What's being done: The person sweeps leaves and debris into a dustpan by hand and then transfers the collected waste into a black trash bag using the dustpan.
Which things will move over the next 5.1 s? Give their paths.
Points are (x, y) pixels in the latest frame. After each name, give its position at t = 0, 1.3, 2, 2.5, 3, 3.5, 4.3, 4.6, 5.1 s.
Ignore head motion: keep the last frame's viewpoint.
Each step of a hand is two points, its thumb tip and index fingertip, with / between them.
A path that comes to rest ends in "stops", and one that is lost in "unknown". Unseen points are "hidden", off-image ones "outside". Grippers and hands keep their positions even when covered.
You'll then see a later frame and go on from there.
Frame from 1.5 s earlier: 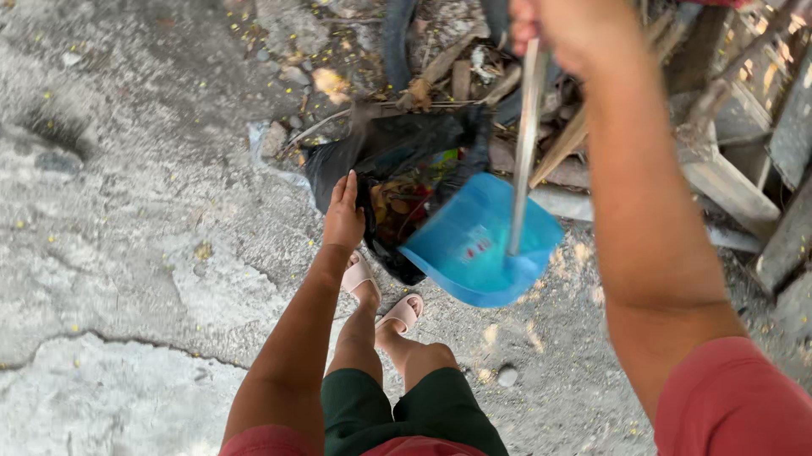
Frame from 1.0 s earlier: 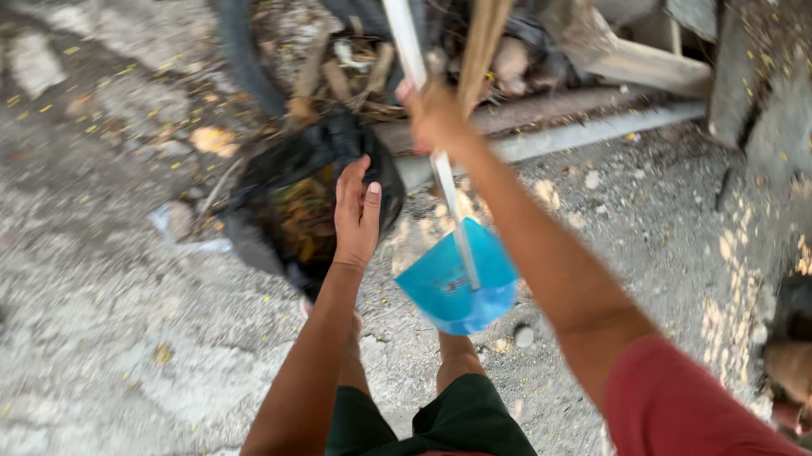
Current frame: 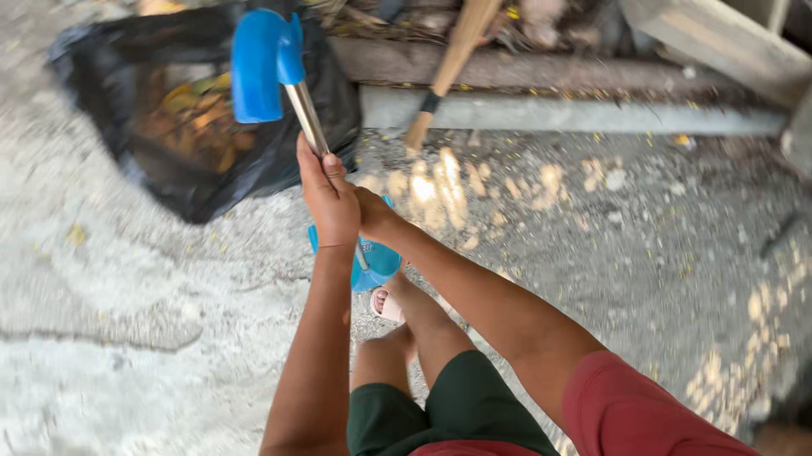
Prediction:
blue long-handled dustpan: (368, 260) (411, 192) (385, 193) (374, 275) outside outside outside hidden hidden
stick broom with black band: (467, 38) (467, 38) (441, 46) (448, 213) hidden hidden hidden hidden hidden
left hand: (327, 153)/(305, 124) (408, 88)/(393, 89) (399, 65)/(382, 73) (374, 216)/(358, 203) outside outside unknown
right hand: (330, 206)/(329, 199) (445, 135)/(442, 143) (428, 121)/(423, 123) (437, 186)/(431, 188) (312, 372)/(309, 358) outside/(25, 452) outside outside unknown

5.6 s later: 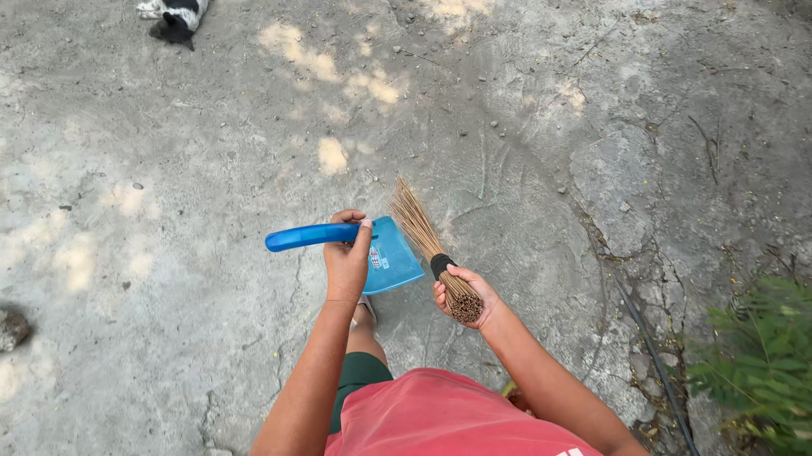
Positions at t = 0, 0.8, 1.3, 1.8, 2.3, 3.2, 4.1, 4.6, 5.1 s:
blue long-handled dustpan: (384, 256) (365, 5) outside outside outside outside outside outside outside
stick broom with black band: (429, 247) (415, 46) outside outside outside outside outside outside outside
left hand: (368, 225)/(361, 218) outside outside outside outside outside outside outside outside
right hand: (450, 266)/(440, 281) (431, 48)/(421, 60) outside outside outside outside outside outside outside

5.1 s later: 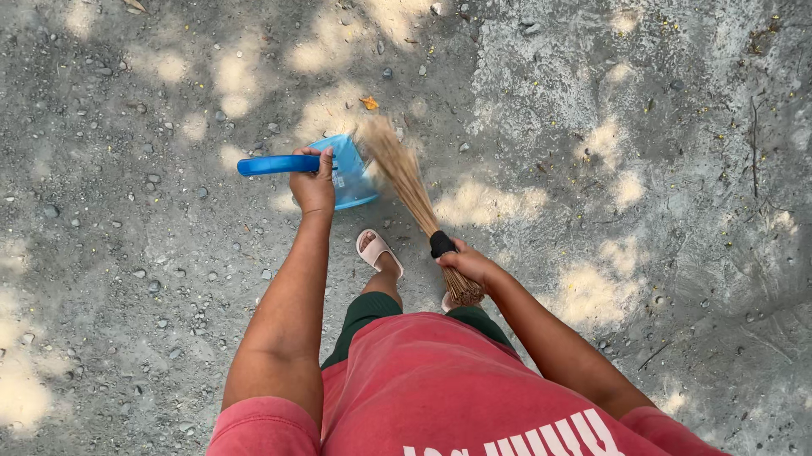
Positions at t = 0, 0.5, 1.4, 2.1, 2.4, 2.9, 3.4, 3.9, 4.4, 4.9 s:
blue long-handled dustpan: (345, 171) (324, 178) (294, 200) (288, 198) (283, 220) (278, 192) (276, 196) (250, 218) (169, 114) outside
stick broom with black band: (419, 209) (404, 226) (414, 147) (405, 226) (386, 221) (364, 219) (369, 211) (335, 189) (297, 70) outside
left hand: (332, 149)/(319, 157) (327, 160)/(316, 166) (254, 182)/(247, 192) (269, 194)/(265, 203) (262, 211)/(261, 219) (259, 181)/(254, 191) (260, 180)/(255, 191) (147, 191)/(152, 202) (61, 71)/(47, 74) outside
right hand: (439, 260)/(446, 245) (444, 273)/(444, 256) (423, 199)/(431, 183) (418, 268)/(423, 255) (424, 261)/(424, 235) (390, 260)/(395, 250) (390, 249)/(395, 230) (388, 225)/(386, 213) (318, 114)/(333, 122) outside

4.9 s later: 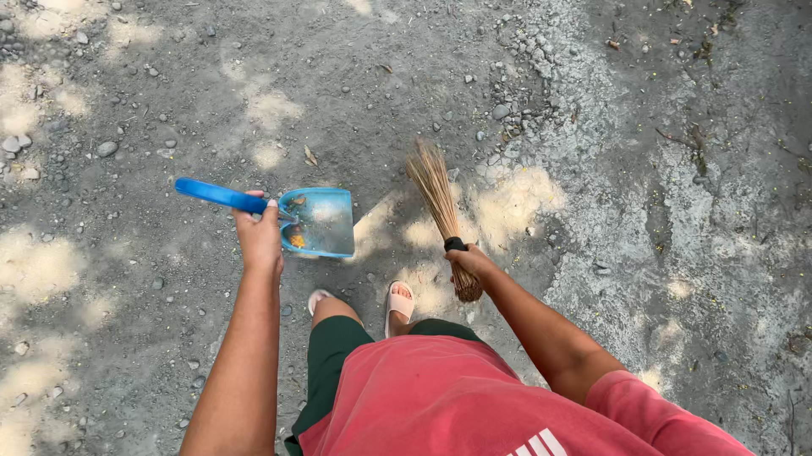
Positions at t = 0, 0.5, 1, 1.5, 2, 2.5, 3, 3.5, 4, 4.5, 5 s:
blue long-handled dustpan: (313, 223) (247, 136) (218, 103) (212, 93) (211, 100) (201, 81) (215, 50) (223, 10) outside outside outside
stick broom with black band: (444, 218) (408, 180) (312, 161) (263, 161) (319, 149) (319, 109) (309, 86) (338, 41) outside (384, 1) outside
left hand: (274, 205)/(257, 195) (200, 105)/(184, 96) (194, 74)/(183, 70) (193, 73)/(179, 68) (189, 83)/(176, 77) (162, 52)/(150, 49) (173, 33)/(162, 32) outside outside outside outside
right hand: (447, 256)/(458, 254) (398, 208)/(400, 216) (329, 205)/(345, 201) (284, 189)/(294, 188) (313, 186)/(327, 185) (324, 148)/(340, 142) (316, 112)/(325, 111) (362, 64)/(372, 65) (395, 28)/(391, 41) (360, 14)/(358, 29) outside

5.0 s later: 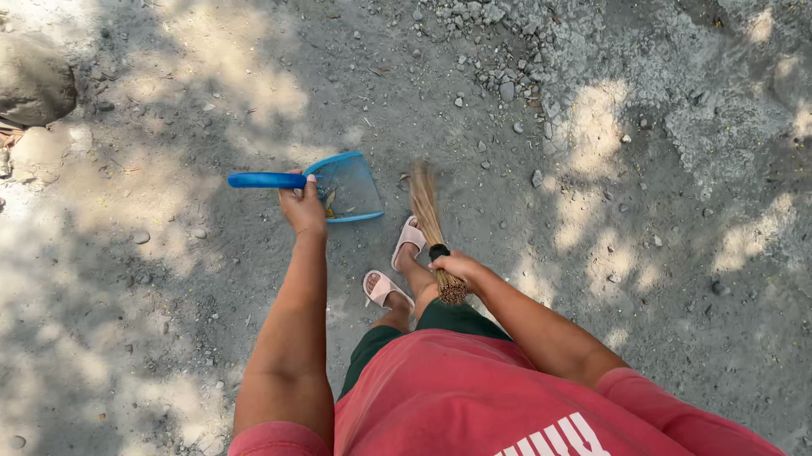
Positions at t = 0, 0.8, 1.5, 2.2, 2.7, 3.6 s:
blue long-handled dustpan: (340, 187) (337, 106) (344, 47) (351, 38) (269, 21) (220, 16)
stick broom with black band: (431, 228) (438, 164) (473, 145) (419, 138) (406, 76) (369, 100)
left hand: (312, 179)/(298, 174) (298, 97)/(285, 95) (312, 20)/(301, 12) (335, 11)/(326, 0) (189, 5)/(178, 1) outside
right hand: (431, 264)/(439, 264) (440, 196)/(441, 198) (453, 165)/(458, 175) (400, 164)/(411, 170) (407, 119)/(424, 117) (351, 133)/(365, 142)

